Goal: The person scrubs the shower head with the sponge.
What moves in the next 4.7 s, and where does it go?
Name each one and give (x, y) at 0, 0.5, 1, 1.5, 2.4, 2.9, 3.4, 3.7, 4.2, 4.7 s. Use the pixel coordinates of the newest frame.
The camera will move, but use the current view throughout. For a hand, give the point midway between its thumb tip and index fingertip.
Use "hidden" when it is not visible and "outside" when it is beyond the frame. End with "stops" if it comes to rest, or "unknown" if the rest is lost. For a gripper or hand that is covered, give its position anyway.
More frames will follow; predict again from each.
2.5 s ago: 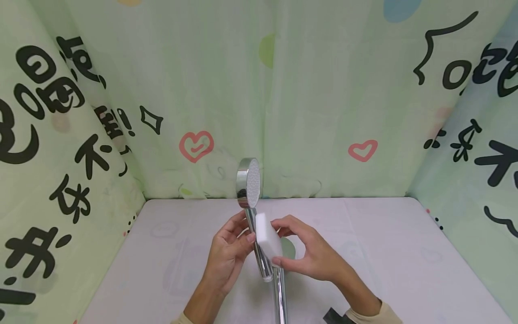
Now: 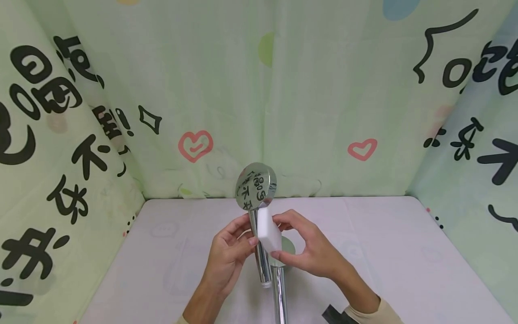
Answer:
chrome shower head: (255, 214) (252, 211) (250, 209) (246, 207) (247, 208) (249, 212) (253, 215) stops
white sponge: (269, 231) (269, 238) (269, 244) (268, 252) (266, 251) (266, 240) (268, 228) stops
left hand: (264, 224) (260, 221) (259, 219) (256, 217) (255, 218) (258, 220) (261, 223) stops
right hand: (279, 236) (278, 242) (278, 248) (278, 255) (278, 254) (275, 243) (278, 232) (279, 229) stops

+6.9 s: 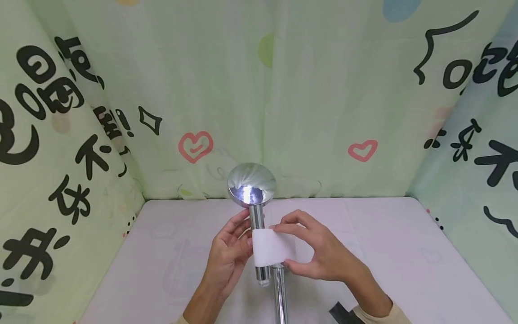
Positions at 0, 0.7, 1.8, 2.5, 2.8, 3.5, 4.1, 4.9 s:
chrome shower head: (256, 212) (257, 213) (251, 209) (249, 205) stops
white sponge: (273, 247) (273, 226) (271, 235) (274, 239) (273, 242) (276, 246) (277, 249) (278, 262)
right hand: (286, 243) (284, 227) (280, 239) (283, 243) (282, 239) (282, 242) (283, 244) (282, 258)

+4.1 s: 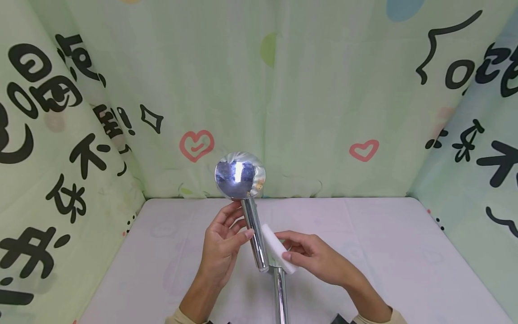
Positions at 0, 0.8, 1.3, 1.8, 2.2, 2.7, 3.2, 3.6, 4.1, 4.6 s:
chrome shower head: (248, 202) (247, 203) (246, 205) (238, 208) (232, 212) (229, 221) (226, 238) (227, 251) (228, 264) (228, 271)
white sponge: (278, 249) (279, 263) (281, 273) (283, 273) (286, 270) (292, 266) (302, 260) (313, 254) (324, 247) (331, 239)
left hand: (255, 215) (255, 216) (253, 217) (246, 218) (240, 222) (236, 231) (234, 247) (234, 260) (232, 273) (232, 280)
right hand: (284, 244) (284, 258) (285, 266) (292, 268) (297, 269) (304, 265) (313, 260) (323, 255) (333, 248) (340, 242)

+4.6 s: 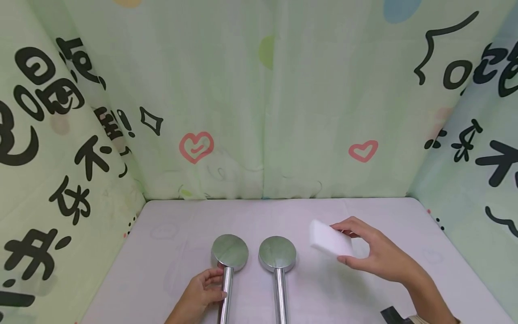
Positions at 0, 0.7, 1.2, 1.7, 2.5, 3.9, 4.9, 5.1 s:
chrome shower head: (279, 273) (279, 273) (279, 273) (279, 273) (279, 273) (279, 273) (267, 263) (265, 260)
white sponge: (331, 239) (335, 235) (341, 231) (352, 215) (359, 202) (334, 217) (313, 231) (311, 232)
left hand: (232, 280) (233, 286) (230, 285) (230, 276) (264, 267) (286, 281) (276, 272) (274, 269)
right hand: (340, 242) (344, 239) (350, 234) (361, 221) (368, 209) (343, 220) (324, 232) (322, 233)

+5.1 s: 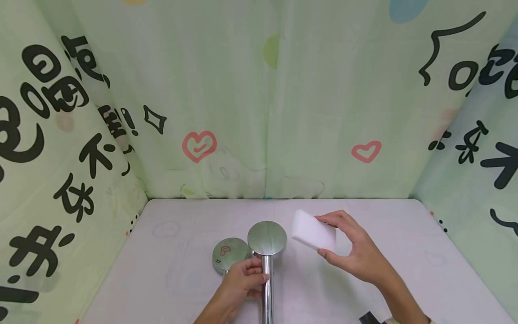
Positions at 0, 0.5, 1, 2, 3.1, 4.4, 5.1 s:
chrome shower head: (267, 260) (263, 254) (260, 249) (266, 247) (272, 253) (268, 239) (267, 237)
white sponge: (314, 232) (310, 232) (305, 231) (287, 234) (284, 209) (276, 225) (274, 228)
left hand: (276, 269) (272, 262) (269, 257) (274, 257) (279, 265) (277, 251) (275, 246)
right hand: (324, 234) (321, 234) (316, 234) (301, 234) (296, 212) (289, 226) (288, 228)

